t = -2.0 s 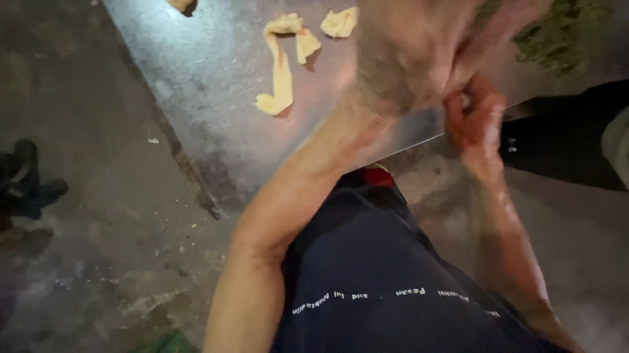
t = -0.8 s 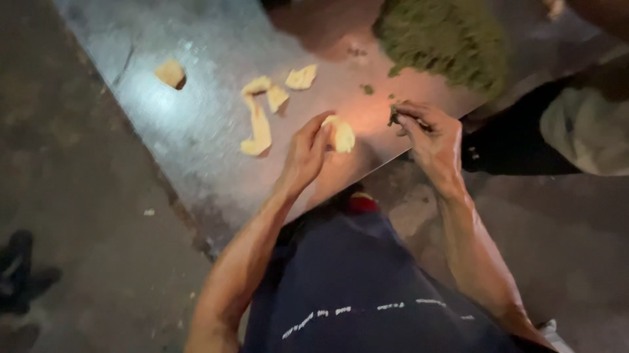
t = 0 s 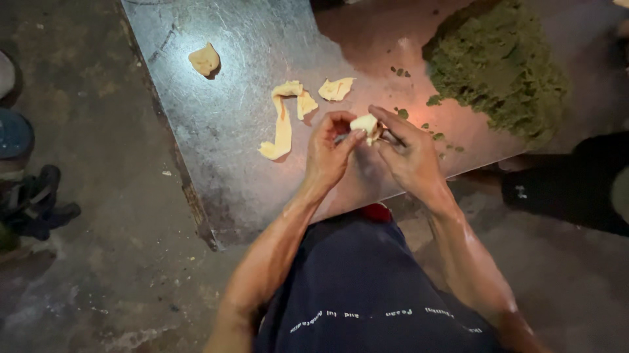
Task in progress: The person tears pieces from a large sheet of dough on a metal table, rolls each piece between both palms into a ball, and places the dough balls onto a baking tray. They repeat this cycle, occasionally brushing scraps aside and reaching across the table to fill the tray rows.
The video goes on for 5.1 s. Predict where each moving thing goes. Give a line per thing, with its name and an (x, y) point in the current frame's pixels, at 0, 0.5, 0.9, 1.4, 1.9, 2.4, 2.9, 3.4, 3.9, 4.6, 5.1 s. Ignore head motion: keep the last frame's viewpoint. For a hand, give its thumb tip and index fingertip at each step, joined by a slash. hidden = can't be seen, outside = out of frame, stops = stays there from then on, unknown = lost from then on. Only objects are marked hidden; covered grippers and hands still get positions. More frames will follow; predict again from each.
small dough piece: (365, 126) (349, 139) (350, 183) (363, 142) (373, 118) (386, 84) hidden hidden hidden hidden hidden
small dough piece: (336, 89) (336, 89) (336, 89) (336, 89) (336, 89) (340, 116) (277, 186) (299, 180) (322, 174) (370, 160) (376, 162)
long dough piece: (283, 122) (283, 122) (283, 122) (283, 122) (283, 122) (283, 122) (283, 122) (288, 125) (286, 136) stops
left hand: (362, 133)/(354, 118) (352, 149)/(347, 137) (324, 196)/(316, 162) (247, 199)/(237, 183) (296, 117)/(291, 95) (334, 132)/(337, 124) (267, 183)/(275, 182) (283, 143)/(294, 147) (307, 135)/(313, 148) (357, 188)/(368, 174) (364, 180)/(371, 155)
right hand: (379, 144)/(375, 111) (365, 157)/(367, 133) (352, 183)/(351, 170) (345, 147)/(351, 144) (346, 153)/(345, 146) (401, 81)/(391, 61) outside (326, 142)/(327, 136) (323, 161)/(323, 155) (393, 130)/(389, 143) (429, 151)/(440, 139)

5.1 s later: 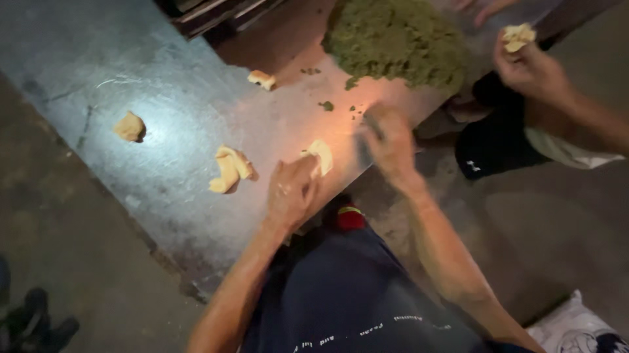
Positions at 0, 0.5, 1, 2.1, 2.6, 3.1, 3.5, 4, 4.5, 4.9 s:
small dough piece: (318, 157) (319, 159) (314, 155) (296, 133) (305, 141) (313, 149) (293, 145) (277, 45) hidden hidden
small dough lump: (129, 127) (129, 127) (129, 127) (129, 127) (129, 127) (129, 127) (129, 127) (155, 143) (213, 220) (233, 195)
left hand: (319, 178)/(315, 153) (310, 168)/(311, 155) (302, 155)/(313, 152) (307, 140)/(294, 122) (298, 185)/(286, 157) (206, 233)/(194, 224) (163, 167)/(147, 162) (164, 146)/(153, 151) (198, 224)/(212, 220) (216, 183)/(234, 183)
right hand: (366, 129)/(370, 115) (428, 97)/(426, 89) (432, 77)/(432, 69) (314, 133)/(303, 122) (319, 177)/(309, 165) (298, 156)/(299, 147) (297, 152)/(295, 144) (294, 70)/(283, 34) unknown

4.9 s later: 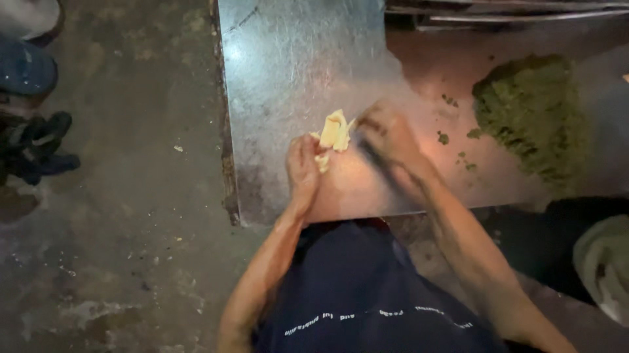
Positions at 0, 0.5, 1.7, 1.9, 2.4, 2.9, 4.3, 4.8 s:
small dough lump: (321, 161) (383, 228) (393, 174) (388, 163) (382, 170) (380, 149) hidden hidden
left hand: (307, 141)/(317, 150) (361, 124)/(354, 138) (369, 170)/(374, 161) (366, 168)/(372, 159) (362, 164)/(376, 159) (371, 161)/(374, 142) (296, 157)/(292, 142) (321, 148)/(312, 140)
right hand: (370, 126)/(368, 120) (388, 209)/(381, 194) (509, 186)/(518, 172) (503, 185)/(504, 176) (388, 172)/(392, 155) (391, 172)/(389, 156) (368, 172)/(372, 163) unknown

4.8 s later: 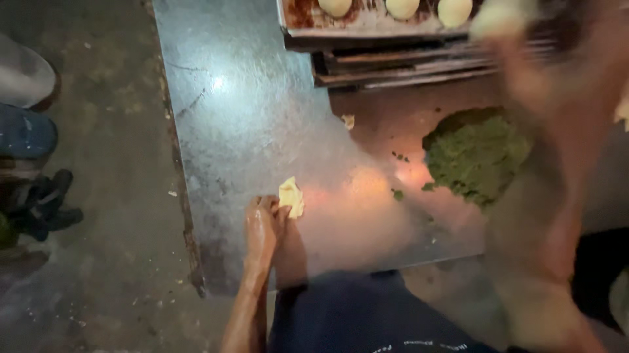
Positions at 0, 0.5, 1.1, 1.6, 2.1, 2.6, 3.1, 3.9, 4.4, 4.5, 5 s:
long dough piece: (290, 198) (295, 201) (291, 241) (303, 237) (341, 225) (338, 225) (339, 232) (347, 223) (345, 207) (340, 206) hidden
curled dough scrap: hidden hidden hidden hidden (333, 184) (341, 168) stops
left hand: (288, 206)/(278, 199) (295, 204)/(290, 188) (280, 209)/(288, 215) (290, 195)/(298, 204) (333, 244)/(342, 234) (321, 255)/(332, 233) (323, 229)/(326, 222) (333, 219)/(351, 210) (341, 207)/(340, 188) (337, 215)/(337, 195) (444, 272)/(505, 243)

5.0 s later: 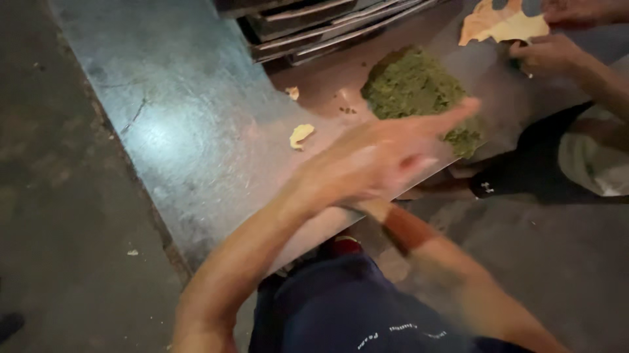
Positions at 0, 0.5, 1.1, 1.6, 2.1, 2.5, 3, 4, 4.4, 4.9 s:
left hand: (414, 164)/(448, 114) (300, 236)/(301, 212) (280, 201)/(274, 179) (272, 217)/(261, 201) (259, 239)/(248, 224) (259, 224)/(251, 210) (264, 222)/(255, 207) (280, 240)/(277, 225) (275, 253)/(273, 236) (273, 254)/(271, 237)
right hand: (319, 192)/(315, 185) (307, 196)/(305, 190) (324, 213)/(320, 206) outside outside outside outside (330, 202)/(326, 193) (324, 195)/(322, 188) (325, 196)/(322, 189)

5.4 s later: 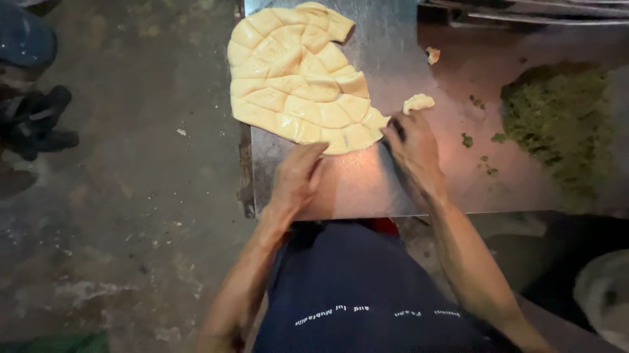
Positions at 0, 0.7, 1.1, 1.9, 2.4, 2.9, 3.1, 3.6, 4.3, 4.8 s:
small dough piece: (374, 124) (435, 186) (426, 200) (406, 183) (424, 172) (415, 152) (411, 166) hidden hidden (541, 45)
flat dough piece: hidden (358, 141) (358, 141) (358, 141) (358, 141) (358, 141) (358, 141) (360, 136) (422, 177) (312, 159)
left hand: (322, 161)/(325, 143) (431, 193)/(438, 176) (427, 178)/(422, 174) (397, 178)/(403, 172) (405, 162)/(422, 164) (404, 160)/(405, 140) (404, 171)/(409, 146) (354, 156)/(356, 140) (403, 155)/(410, 160) (302, 167)/(296, 160)
right hand: (384, 133)/(391, 120) (446, 191)/(449, 176) (443, 193)/(436, 195) (532, 208)/(537, 201) (439, 181)/(440, 169) (426, 167)/(428, 152) (417, 189)/(426, 170) (399, 181)/(406, 173) (404, 166)/(402, 157) (552, 76)/(563, 35)

